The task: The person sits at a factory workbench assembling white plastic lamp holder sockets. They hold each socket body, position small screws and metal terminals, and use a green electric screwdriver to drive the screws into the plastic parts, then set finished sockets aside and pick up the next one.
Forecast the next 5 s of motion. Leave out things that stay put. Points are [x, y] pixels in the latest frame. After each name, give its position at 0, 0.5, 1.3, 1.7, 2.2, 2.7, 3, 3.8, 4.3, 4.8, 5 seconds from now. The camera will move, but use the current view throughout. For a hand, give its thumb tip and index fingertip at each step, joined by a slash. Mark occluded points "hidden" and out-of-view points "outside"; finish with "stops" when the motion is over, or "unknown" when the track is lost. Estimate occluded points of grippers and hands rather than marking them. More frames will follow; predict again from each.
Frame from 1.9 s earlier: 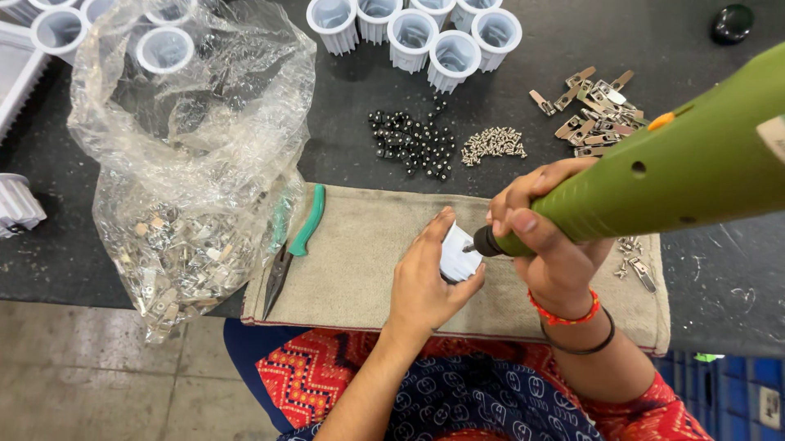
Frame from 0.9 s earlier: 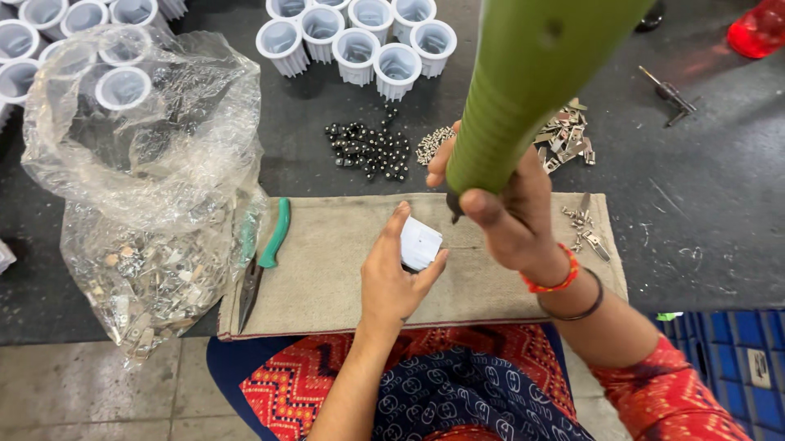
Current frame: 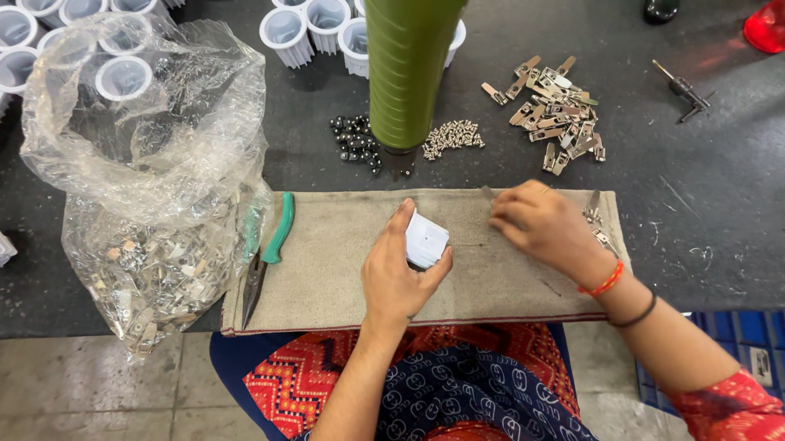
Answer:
green electric screwdriver: [407, 67] [407, 67] [407, 67] [407, 67] [407, 67] [407, 67] [407, 67] [407, 67] [407, 67] [407, 67] [568, 65]
flat metal terminal strip: [491, 196] [478, 196] [426, 230] [429, 236] [431, 238] [431, 239] [431, 239] hidden hidden [432, 232] [430, 230]
left hand: [448, 249]/[407, 202] [450, 248]/[408, 198] [443, 249]/[419, 197] stops
right hand: [497, 219]/[502, 211] [484, 219]/[487, 201] [436, 243]/[436, 229] [480, 179]/[479, 177] [485, 144]/[493, 137] [499, 145]/[497, 113] [504, 152]/[499, 118] [444, 242]/[438, 232] [440, 232]/[437, 227] [499, 159]/[488, 140] [566, 116]/[560, 74]

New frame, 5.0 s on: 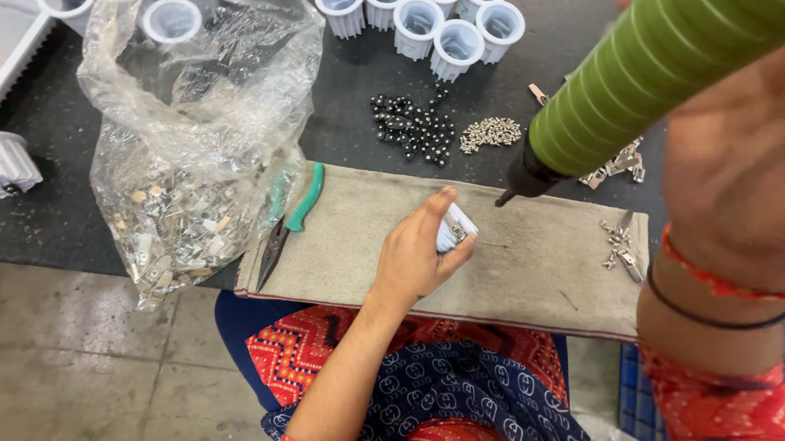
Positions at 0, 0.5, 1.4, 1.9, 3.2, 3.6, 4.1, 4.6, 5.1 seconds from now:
green electric screwdriver: [644, 80] [657, 138] [626, 162] [549, 185] outside stops
white plastic lamp socket: [455, 229] [454, 231] [453, 231] [465, 229] [451, 228] [445, 229] [462, 248] [778, 196] [780, 202]
white plastic lamp socket: [456, 49] [456, 49] [456, 49] [456, 49] [456, 49] [456, 49] [456, 49] [456, 49] [443, 74]
flat metal terminal strip: [455, 227] [457, 230] [462, 232] [488, 252] [452, 223] [443, 224] hidden hidden hidden
left hand: [471, 237]/[450, 190] [472, 238]/[451, 191] [474, 238]/[452, 190] [485, 245]/[459, 196] [467, 249]/[442, 188] [458, 249]/[437, 187] [473, 281]/[468, 226] [442, 146]/[436, 128] [424, 53]/[419, 71]
right hand: [645, 132]/[649, 87] [575, 149]/[600, 125] [554, 175]/[581, 149] [578, 225]/[606, 178] [479, 224]/[483, 197] [453, 243]/[460, 225] [460, 265]/[468, 206] [751, 193]/outside [626, 243]/[638, 235]

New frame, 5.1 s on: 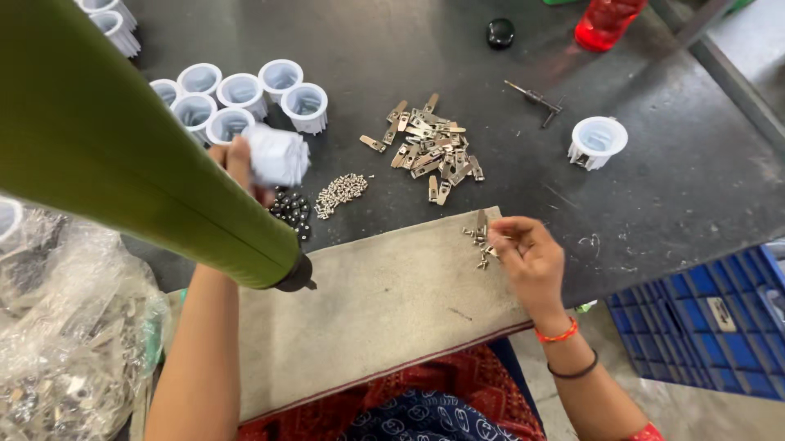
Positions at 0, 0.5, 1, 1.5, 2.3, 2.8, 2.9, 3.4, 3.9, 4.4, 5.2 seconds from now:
green electric screwdriver: [116, 153] [116, 153] [143, 170] [325, 188] [351, 217] [329, 219] [321, 222] [323, 204] [355, 194] [360, 205] [350, 224]
white plastic lamp socket: [275, 157] [326, 290] [348, 303] [344, 296] [343, 299] stops
left hand: [247, 148]/[255, 162] [295, 277]/[300, 262] [357, 322]/[342, 258] [360, 320]/[341, 265] [365, 321]/[343, 269] [366, 321]/[343, 267] [368, 321]/[342, 266] [281, 218]/[271, 228] [296, 254]/[288, 243] [332, 304]/[323, 295] [338, 305]/[336, 300]
right hand: [498, 231]/[504, 221] [516, 207]/[518, 206] [190, 176]/[188, 149] [309, 213]/[328, 189] [324, 246]/[340, 224] [308, 246]/[325, 225] [300, 249]/[317, 227] [319, 223]/[344, 201] [335, 229]/[356, 199] [334, 237]/[354, 206] [322, 252]/[341, 221]

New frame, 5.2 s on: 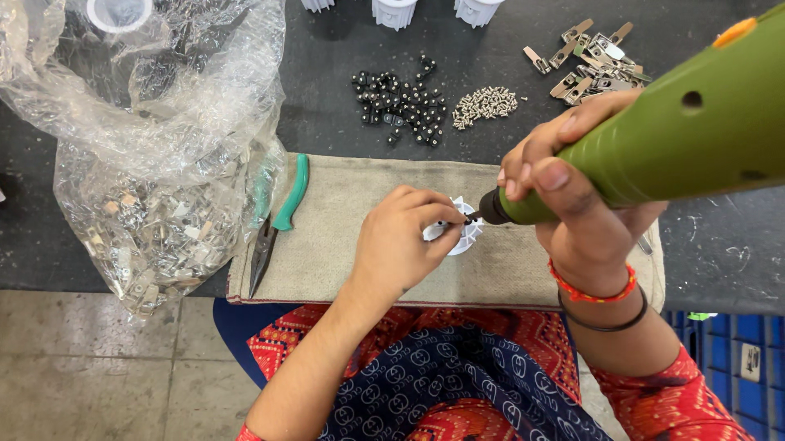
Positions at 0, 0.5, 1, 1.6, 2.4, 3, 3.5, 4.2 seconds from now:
green electric screwdriver: [662, 145] [647, 151] [660, 129] [640, 138] [671, 81] [676, 122] [656, 134] [617, 31]
left hand: [457, 228]/[457, 222] [460, 227]/[458, 220] [472, 240]/[450, 193] [479, 246]/[452, 191] [469, 252]/[450, 191] [471, 241]/[450, 194] [473, 242]/[453, 193] [470, 247]/[423, 161]
right hand: [549, 167]/[575, 140] [514, 172]/[554, 144] [544, 157]/[573, 134] [541, 152]/[569, 132] [550, 132]/[575, 105] [550, 161]/[578, 138] [543, 162]/[570, 140] [516, 179]/[505, 116]

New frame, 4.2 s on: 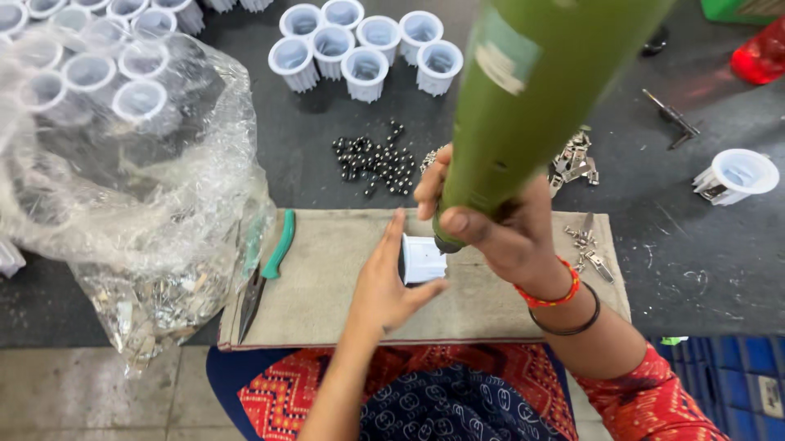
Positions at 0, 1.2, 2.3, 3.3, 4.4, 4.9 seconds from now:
green electric screwdriver: [527, 98] [495, 26] stops
flat metal terminal strip: hidden [477, 205] [423, 253] stops
left hand: [446, 286]/[397, 209] [442, 284]/[401, 220] [433, 279]/[407, 222] [435, 259]/[423, 215] stops
right hand: [450, 219]/[442, 169] [487, 214]/[490, 204] [428, 269]/[431, 250] [451, 248]/[443, 240] [496, 169]/[488, 139] [483, 168]/[483, 153]

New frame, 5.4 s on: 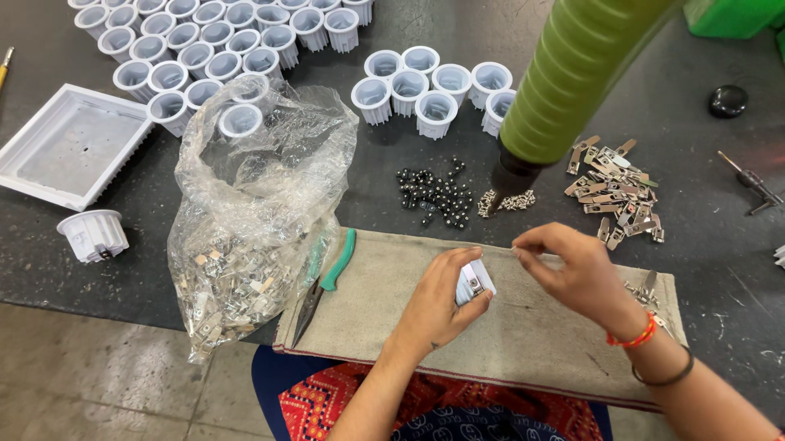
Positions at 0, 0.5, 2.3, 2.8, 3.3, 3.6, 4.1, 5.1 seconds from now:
right hand: [519, 256]/[520, 245] [484, 294]/[483, 280] [443, 297]/[434, 265] [443, 290]/[432, 260] [441, 288]/[432, 262] [449, 301]/[450, 288] [482, 290]/[478, 278] [484, 291]/[481, 277]

